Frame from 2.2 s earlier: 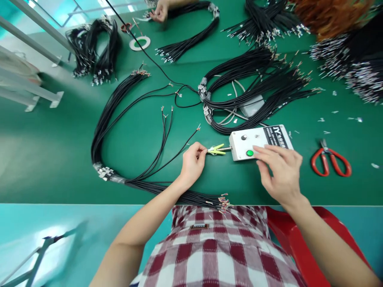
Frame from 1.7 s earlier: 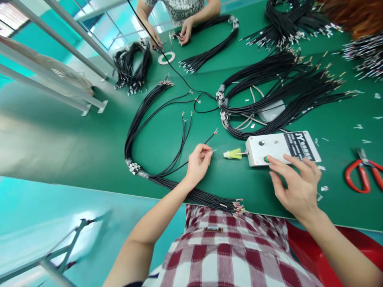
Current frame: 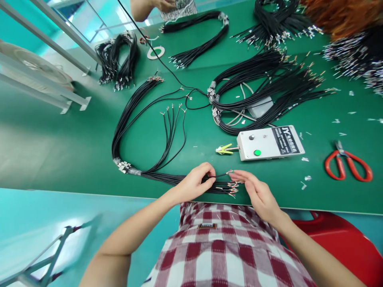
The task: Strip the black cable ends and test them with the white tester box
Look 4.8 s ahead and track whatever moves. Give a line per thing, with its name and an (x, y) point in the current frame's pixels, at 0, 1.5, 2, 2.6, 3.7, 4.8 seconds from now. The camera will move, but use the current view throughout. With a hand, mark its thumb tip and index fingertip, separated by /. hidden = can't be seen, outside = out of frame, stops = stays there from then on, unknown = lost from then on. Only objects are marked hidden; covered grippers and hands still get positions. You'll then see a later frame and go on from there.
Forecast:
left hand: (216, 178)/(215, 180) (218, 169)/(220, 165) (222, 168)/(220, 162) (220, 165)/(216, 168) (214, 164)/(210, 169) (215, 167)/(212, 170)
right hand: (245, 182)/(235, 174) (221, 166)/(222, 170) (224, 167)/(225, 170) (225, 167)/(224, 168) (216, 167)/(215, 169) (226, 161)/(229, 165)

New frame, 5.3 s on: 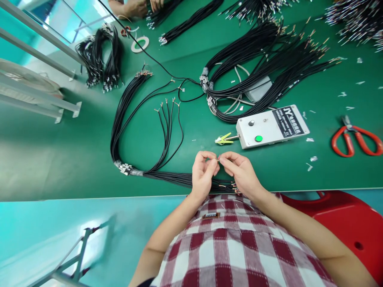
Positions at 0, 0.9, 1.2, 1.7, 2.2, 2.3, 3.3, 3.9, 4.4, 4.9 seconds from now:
black cable: (197, 172) (199, 172) (197, 171) (192, 170) (193, 171) (193, 171) (189, 169) (187, 164) (190, 162) (192, 162)
left hand: (217, 159)/(215, 158) (218, 158)/(220, 161) (217, 153)/(218, 158) (218, 151)/(215, 158) (227, 160)/(223, 152) (228, 159)/(225, 155) (219, 148)/(214, 153) (214, 141)/(210, 145) (215, 139)/(212, 143) (214, 139)/(213, 143)
right hand: (219, 158)/(219, 161) (222, 157)/(224, 160) (230, 156)/(229, 155) (219, 154)/(222, 156) (221, 158)/(219, 159) (217, 159)/(220, 161) (224, 152)/(223, 151) (229, 135)/(228, 140) (228, 133)/(230, 142) (225, 136)/(229, 140)

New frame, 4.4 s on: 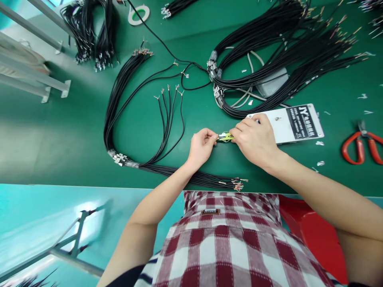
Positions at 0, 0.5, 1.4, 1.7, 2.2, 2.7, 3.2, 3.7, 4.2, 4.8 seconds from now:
black cable: (191, 158) (193, 158) (192, 159) (163, 145) (167, 132) stops
black cable: hidden hidden hidden hidden (192, 174) (194, 171) (187, 168) (190, 167) (193, 166) (194, 165)
left hand: (219, 135)/(216, 139) (218, 135)/(217, 138) (199, 126)/(195, 128) (154, 110)/(146, 100) (211, 177)/(215, 180) (229, 172)/(219, 172) (225, 150)/(227, 152) (226, 156)/(225, 158) stops
right hand: (235, 130)/(236, 140) (231, 132)/(235, 137) (265, 159)/(260, 157) (248, 177)/(237, 173) (252, 172)/(240, 163) (247, 171)/(236, 158) (236, 172)/(229, 173) (236, 153)/(231, 148) (237, 157)/(231, 151) (230, 157)/(233, 154)

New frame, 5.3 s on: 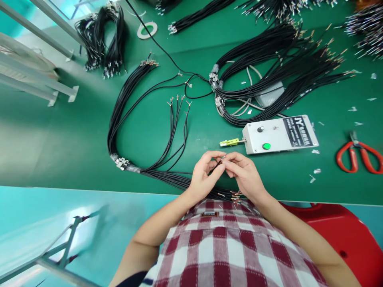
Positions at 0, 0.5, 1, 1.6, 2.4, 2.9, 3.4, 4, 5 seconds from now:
black cable: (196, 172) (198, 173) (200, 174) (193, 171) (196, 168) (197, 167) (197, 170) (168, 143) (168, 143)
left hand: (227, 164)/(227, 158) (224, 160)/(225, 161) (226, 161)/(226, 164) (220, 150)/(216, 154) (219, 143)/(217, 146) (220, 143)/(218, 146) (213, 142)/(208, 145) (169, 117)/(165, 114) (233, 173)/(231, 176)
right hand: (223, 161)/(225, 162) (230, 163)/(229, 166) (230, 161)/(231, 163) (237, 148)/(234, 145) (236, 139)/(237, 147) (268, 153)/(267, 147) (268, 162)/(271, 160) (251, 174)/(248, 171) (239, 173)/(239, 169)

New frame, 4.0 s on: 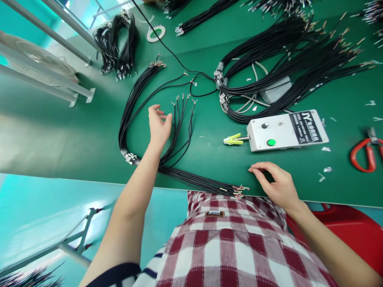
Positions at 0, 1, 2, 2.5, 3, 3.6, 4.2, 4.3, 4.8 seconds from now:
black cable: hidden (204, 175) (202, 174) (204, 174) (202, 172) (197, 171) (196, 163) (197, 162) (199, 162)
left hand: (174, 114)/(170, 111) (235, 168)/(234, 172) (233, 164)/(226, 169) (232, 163)/(228, 164) (232, 157)/(228, 159) (227, 152)/(223, 157) (223, 139)/(219, 143) (224, 139)/(220, 143) (226, 137)/(222, 141)
right hand: (254, 171)/(252, 168) (242, 169)/(242, 164) (231, 162)/(233, 164) (231, 159)/(229, 162) (233, 159)/(231, 163) (231, 155)/(233, 159) (239, 134)/(239, 140) (239, 135)/(240, 141) (237, 137)/(238, 140)

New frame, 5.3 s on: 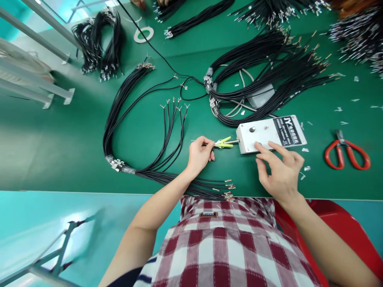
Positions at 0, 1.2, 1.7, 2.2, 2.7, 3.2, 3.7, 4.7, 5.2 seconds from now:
black cable: (191, 166) (175, 146) stops
black cable: hidden (194, 170) (190, 174) stops
left hand: (217, 141)/(212, 145) (224, 171)/(224, 171) (222, 165)/(220, 169) (218, 165)/(216, 168) (215, 165)/(214, 167) (212, 163)/(211, 165) (212, 163)/(209, 162) (216, 162)/(212, 163) (213, 162)/(210, 165)
right hand: (262, 160)/(259, 157) (238, 171)/(233, 164) (228, 183)/(224, 183) (217, 165)/(219, 165) (215, 162)/(217, 164) (216, 166)/(218, 166) (215, 164)/(217, 165) (215, 165)/(217, 169) (220, 167)/(216, 158)

